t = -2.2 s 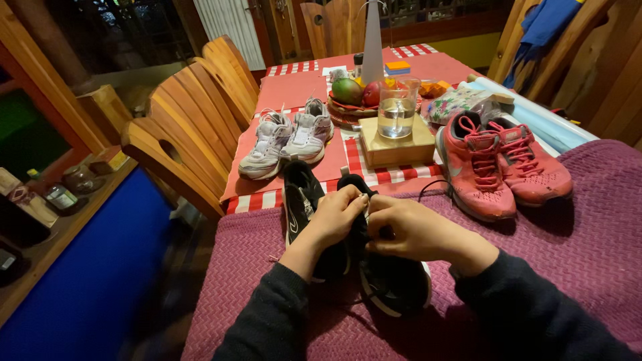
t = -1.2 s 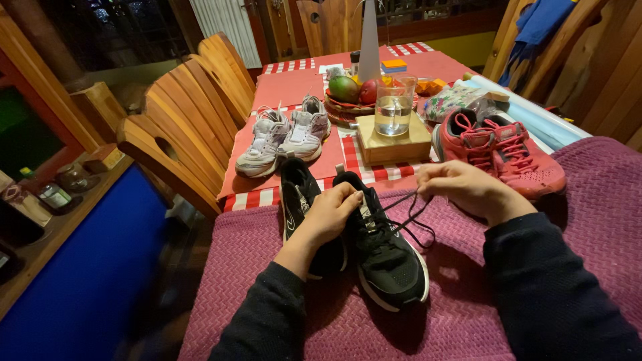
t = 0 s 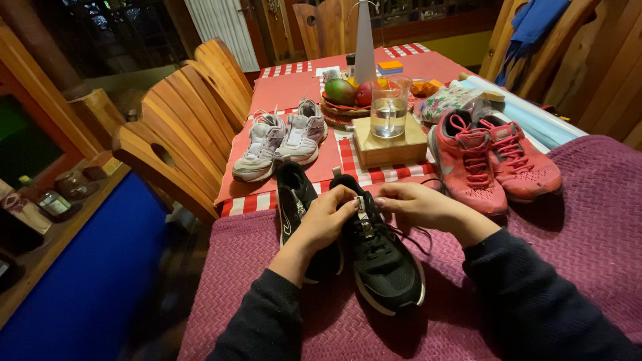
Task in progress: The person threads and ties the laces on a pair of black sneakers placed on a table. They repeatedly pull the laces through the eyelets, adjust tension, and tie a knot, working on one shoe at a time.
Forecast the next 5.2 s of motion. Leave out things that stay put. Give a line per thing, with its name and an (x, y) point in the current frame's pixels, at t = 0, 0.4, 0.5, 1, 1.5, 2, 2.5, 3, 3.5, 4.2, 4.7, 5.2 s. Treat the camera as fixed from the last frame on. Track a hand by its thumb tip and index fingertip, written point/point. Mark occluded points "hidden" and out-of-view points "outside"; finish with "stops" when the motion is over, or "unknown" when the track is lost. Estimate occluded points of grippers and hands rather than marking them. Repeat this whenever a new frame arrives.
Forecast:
black shoelace: (404, 234) (410, 238) (409, 238) (404, 235) (408, 241) (387, 223) (393, 211) (402, 201) (405, 193) (403, 226) (402, 213) (404, 194)
left hand: (357, 203)/(357, 199) (356, 204)/(358, 197) (356, 205)/(359, 197) (355, 201)/(357, 197) (359, 203)/(358, 197) (359, 207)/(366, 193) (360, 207)/(366, 196) (359, 208)/(363, 199) (356, 207)/(364, 194) (361, 207)/(363, 199) (359, 207)/(364, 197) (377, 210)/(384, 215)
right hand: (376, 206)/(377, 212) (376, 232)/(383, 226) (376, 231)/(381, 224) (375, 221)/(374, 215) (387, 232)/(390, 223) (374, 187)/(371, 185) (381, 175)/(371, 185) (375, 162)/(368, 168) (379, 166)/(377, 165) (408, 224)/(410, 229) (407, 205)/(411, 212) (428, 186)/(423, 195)

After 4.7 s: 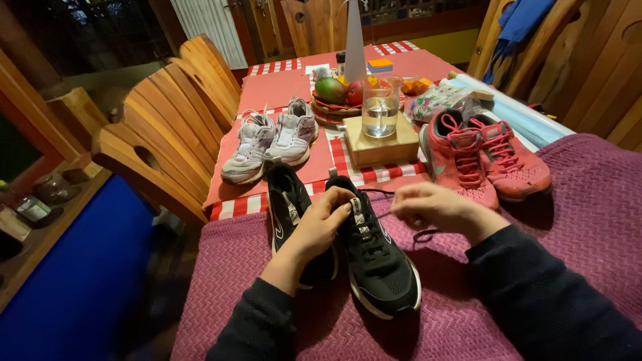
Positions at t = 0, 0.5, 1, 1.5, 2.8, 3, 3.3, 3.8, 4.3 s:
black shoelace: (392, 214) (394, 195) (407, 168) (389, 198) (402, 226) (400, 228) (389, 223) (384, 222) (394, 228)
left hand: (349, 208)/(355, 198) (367, 212)/(374, 217) (325, 199)/(331, 209) (303, 221)/(335, 240) (355, 214)/(353, 209) (362, 224)/(361, 218) (363, 225)/(364, 220) stops
right hand: (398, 205)/(401, 212) (417, 187)/(413, 195) (505, 132)/(511, 144) (429, 183)/(421, 186) (392, 207)/(385, 209) (387, 214)/(380, 210) (383, 218)/(385, 219) (378, 217)/(384, 221) (372, 216)/(378, 222)

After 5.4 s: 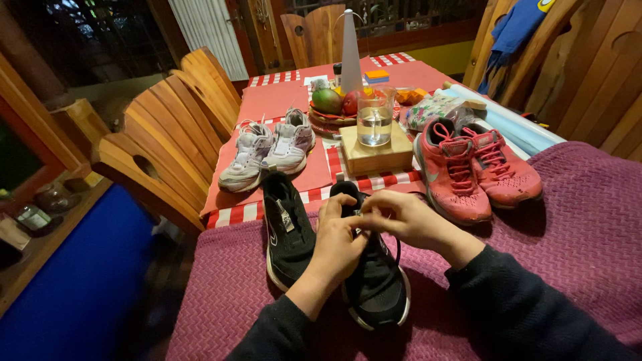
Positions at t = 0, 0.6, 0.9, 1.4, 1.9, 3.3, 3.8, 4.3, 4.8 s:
black shoelace: (391, 245) (384, 241) (376, 239) (322, 201) (281, 215) (361, 255) stops
left hand: (366, 234)/(366, 226) (367, 233)/(367, 230) (365, 231)/(366, 227) (268, 185)/(268, 186) (143, 207)/(141, 207) (356, 224)/(344, 223) (348, 209)/(345, 208) stops
right hand: (366, 224)/(363, 212) (372, 233)/(376, 224) (378, 233)/(377, 228) (380, 207)/(374, 222) (376, 207)/(374, 222) (363, 226)/(354, 207) (369, 208)/(360, 206) (368, 213)/(356, 205) (356, 212)/(357, 207)

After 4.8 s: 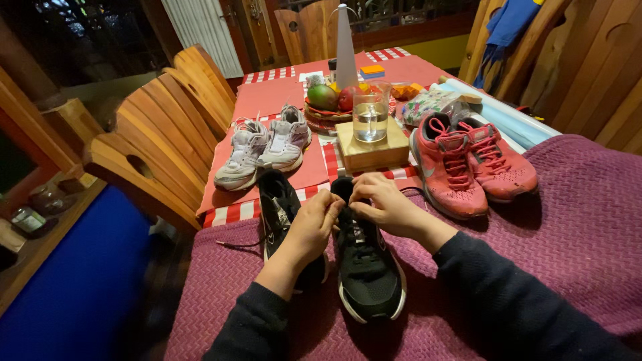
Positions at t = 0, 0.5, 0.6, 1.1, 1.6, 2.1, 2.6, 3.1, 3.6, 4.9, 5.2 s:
black shoelace: (361, 247) (363, 247) (364, 248) (323, 215) (253, 187) (365, 231) (408, 220) (399, 191) (362, 234) (368, 239) (368, 238)
left hand: (342, 204)/(341, 205) (344, 207)/(342, 208) (343, 206)/(340, 208) (282, 202)/(292, 214) (154, 178)/(183, 179) (363, 218)/(359, 223) (348, 203)/(346, 200) (351, 212)/(345, 209) (344, 217)/(345, 214) stops
right hand: (353, 208)/(355, 203) (357, 197)/(351, 196) (362, 188)/(354, 189) (370, 179)/(362, 185) (372, 190)/(361, 191) (377, 189)/(358, 179) (452, 146)/(440, 156) (553, 115)/(546, 121) (355, 226)/(349, 221) (364, 221)/(361, 216) (364, 225)/(362, 220)

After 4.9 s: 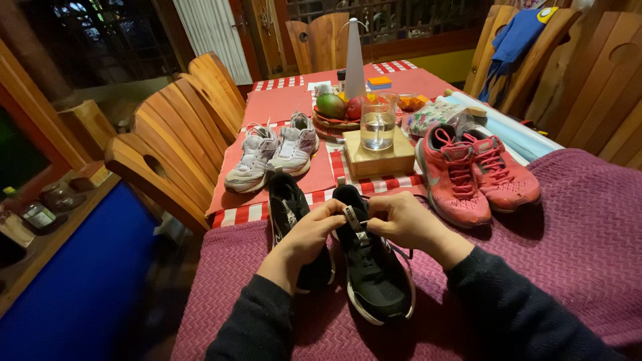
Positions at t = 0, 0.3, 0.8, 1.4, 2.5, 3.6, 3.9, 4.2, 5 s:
black shoelace: (372, 243) (372, 242) (370, 244) (365, 243) (291, 217) (369, 248) stops
left hand: (345, 219)/(352, 216) (349, 220)/(351, 217) (354, 217)/(353, 215) (344, 228)/(342, 220) (169, 208)/(167, 213) (349, 224)/(342, 219) (352, 222)/(343, 224) (347, 219)/(348, 221) (347, 221)/(349, 223)
right hand: (369, 225)/(366, 220) (369, 229)/(367, 224) (361, 231)/(361, 224) (363, 232)/(354, 197) (377, 196)/(361, 200) (385, 195)/(373, 206) (366, 214)/(365, 212) (364, 220)/(361, 218) (371, 227)/(364, 226)

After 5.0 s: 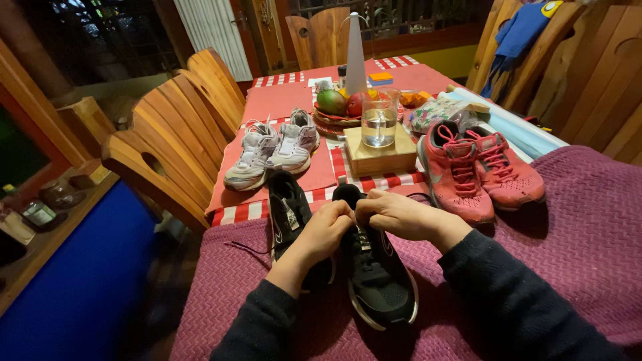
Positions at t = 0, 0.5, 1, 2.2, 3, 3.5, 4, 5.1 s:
black shoelace: (370, 247) (371, 242) (384, 201) (415, 192) (375, 231) (368, 217) (307, 228) (368, 247)
left hand: (349, 219)/(350, 221) (346, 218)/(353, 220) (347, 217)/(353, 217) (343, 218)/(338, 210) (369, 242)/(380, 201) (358, 215)/(361, 213) (237, 164)/(246, 173) (346, 212)/(354, 199)
right hand: (373, 225)/(365, 224) (368, 225)/(363, 215) (400, 173)/(399, 169) (475, 137)/(475, 112) (401, 228)/(379, 213) (382, 215)/(369, 206) (390, 199)/(381, 194) (370, 227)/(367, 212)

